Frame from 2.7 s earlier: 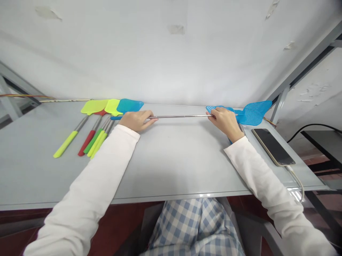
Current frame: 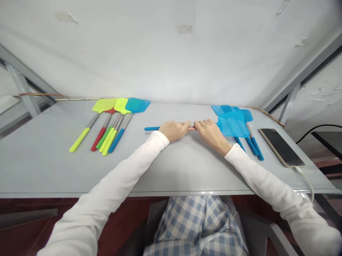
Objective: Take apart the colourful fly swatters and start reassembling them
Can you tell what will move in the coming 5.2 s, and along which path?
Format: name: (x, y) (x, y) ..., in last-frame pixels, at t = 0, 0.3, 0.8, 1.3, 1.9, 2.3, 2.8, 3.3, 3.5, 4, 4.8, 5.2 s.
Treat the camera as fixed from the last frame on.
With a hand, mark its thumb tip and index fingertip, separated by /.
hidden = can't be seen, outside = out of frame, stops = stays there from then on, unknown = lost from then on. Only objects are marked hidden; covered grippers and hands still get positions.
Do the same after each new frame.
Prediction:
blue telescopic fly swatter: (196, 128) (190, 124) (181, 118) (181, 124) (183, 120) (175, 92) (184, 118) (216, 124) (216, 125) (221, 125) stops
blue telescopic fly swatter: (128, 120) (128, 120) (128, 120) (128, 120) (128, 120) (128, 120) (128, 120) (125, 121) (126, 120) (170, 118) (189, 121) (188, 117)
left hand: (192, 129)/(183, 128) (187, 126)/(179, 125) (174, 120)/(169, 119) (183, 125)/(181, 122) (186, 121)/(182, 120) (177, 102)/(179, 101) (175, 117)/(177, 116) (131, 115)/(135, 113) (135, 114)/(137, 112) (171, 120)/(176, 116) (187, 124)/(187, 123) (178, 120)/(177, 120)
right hand: (197, 126)/(197, 129) (197, 125)/(198, 124) (206, 119)/(219, 100) (202, 121)/(209, 107) (206, 117)/(219, 96) (197, 123)/(196, 123) (195, 132)/(198, 136) (220, 136)/(226, 131) (218, 132)/(221, 125) (217, 127)/(218, 122) (202, 120)/(199, 120) (212, 116)/(208, 116)

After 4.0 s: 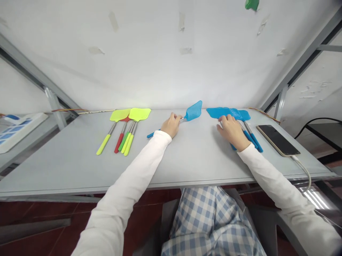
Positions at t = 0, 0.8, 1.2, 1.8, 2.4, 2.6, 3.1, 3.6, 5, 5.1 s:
blue telescopic fly swatter: (177, 120) (194, 122) (193, 119) (200, 122) (193, 115) (190, 117) (196, 123) (200, 118) (190, 117) (191, 117)
left hand: (178, 122)/(181, 119) (192, 124)/(192, 124) (184, 122)/(182, 123) (192, 126)/(190, 124) (178, 119)/(174, 120) (175, 120)/(171, 120) (189, 125)/(182, 125) (187, 122)/(180, 124) (166, 120)/(156, 122) (166, 120)/(157, 123)
right hand: (218, 126)/(219, 122) (205, 120)/(202, 121) (213, 116)/(209, 117) (201, 124)/(201, 123) (212, 114)/(212, 116) (210, 116)/(211, 118) (199, 124)/(202, 124) (214, 119)/(212, 121) (225, 115)/(228, 117) (224, 116)/(229, 119)

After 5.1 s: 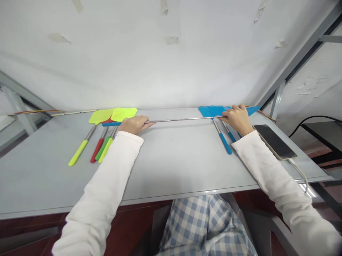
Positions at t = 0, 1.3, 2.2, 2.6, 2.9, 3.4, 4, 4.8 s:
blue telescopic fly swatter: (182, 119) (189, 128) (187, 125) (189, 128) (190, 129) (187, 126) (188, 125) (198, 130)
left hand: (154, 122)/(144, 125) (184, 129)/(179, 130) (175, 129)/(167, 129) (183, 133)/(175, 132) (186, 134)/(180, 132) (183, 130)/(178, 128) (181, 128)/(178, 126) (187, 132)/(184, 130)
right hand: (219, 116)/(224, 119) (192, 124)/(198, 128) (204, 121)/(206, 121) (200, 123)/(202, 125) (196, 126)/(196, 125) (194, 127)/(192, 126) (198, 124)/(197, 123) (193, 132)/(194, 131)

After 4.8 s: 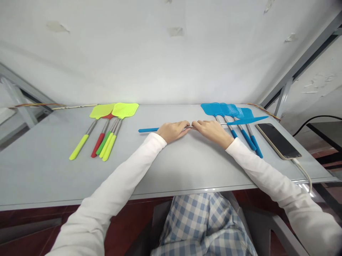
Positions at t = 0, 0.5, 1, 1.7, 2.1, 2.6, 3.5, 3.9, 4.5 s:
blue telescopic fly swatter: (200, 127) (198, 122) (191, 111) (190, 111) (188, 111) (190, 113) (181, 117) (174, 115) (179, 118)
left hand: (189, 129)/(186, 127) (184, 125)/(178, 124) (162, 114)/(154, 117) (156, 116)/(152, 116) (148, 114)/(142, 119) unknown
right hand: (195, 128)/(196, 128) (196, 125)/(202, 123) (213, 111)/(220, 111) (218, 110)/(220, 111) (221, 110)/(222, 109) (214, 111)/(214, 113) (202, 118)/(198, 112) (207, 109)/(215, 98) (207, 109)/(215, 99)

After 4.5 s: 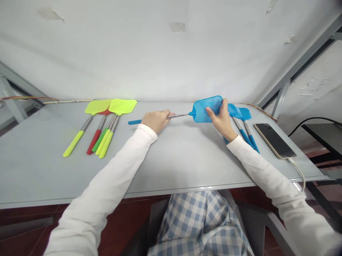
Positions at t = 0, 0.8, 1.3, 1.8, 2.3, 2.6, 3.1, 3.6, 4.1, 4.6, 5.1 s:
blue telescopic fly swatter: (179, 116) (192, 123) (194, 124) (199, 124) (187, 118) (178, 110) (181, 113) (184, 111) (205, 109) (205, 123) (209, 121)
left hand: (172, 117)/(169, 117) (193, 131)/(192, 119) (193, 135)/(194, 120) (201, 142)/(194, 134) (175, 129)/(171, 127) (158, 116)/(155, 114) (152, 112)/(150, 119) (159, 109)/(157, 117) (192, 126)/(194, 131) (145, 113)/(139, 106) (122, 112)/(121, 112)
right hand: (207, 108)/(215, 98) (194, 125)/(193, 120) (197, 125)/(194, 123) (210, 118)/(204, 115) (206, 122)/(197, 116) (208, 121)/(205, 105) (214, 109)/(210, 111) (213, 106)/(215, 104) (196, 117)/(198, 121) (204, 127)/(207, 129) (211, 123)/(212, 122)

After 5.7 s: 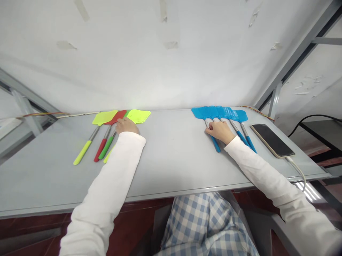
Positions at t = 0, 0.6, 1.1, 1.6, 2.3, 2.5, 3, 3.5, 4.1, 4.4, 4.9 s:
neon yellow telescopic fly swatter: (127, 129) (182, 127) (189, 122) (190, 124) (189, 123) (189, 122) (194, 120) (194, 122) (192, 125) (190, 125) (199, 117)
left hand: (130, 124)/(128, 121) (183, 127)/(182, 127) (180, 129)/(179, 127) (180, 130)/(182, 127) (183, 129)/(181, 127) (182, 129)/(180, 127) (176, 128)/(174, 128) (178, 133)/(176, 132) (186, 134)/(182, 130) (186, 130)/(183, 126) (179, 126)/(176, 118)
right hand: (208, 128)/(210, 131) (195, 129)/(187, 127) (206, 118)/(201, 119) (196, 125)/(196, 124) (196, 123)/(195, 121) (197, 122)/(195, 120) (207, 117)/(205, 116) (204, 119)/(202, 118) (198, 122)/(195, 123) (195, 124)/(194, 124) (207, 116)/(206, 116)

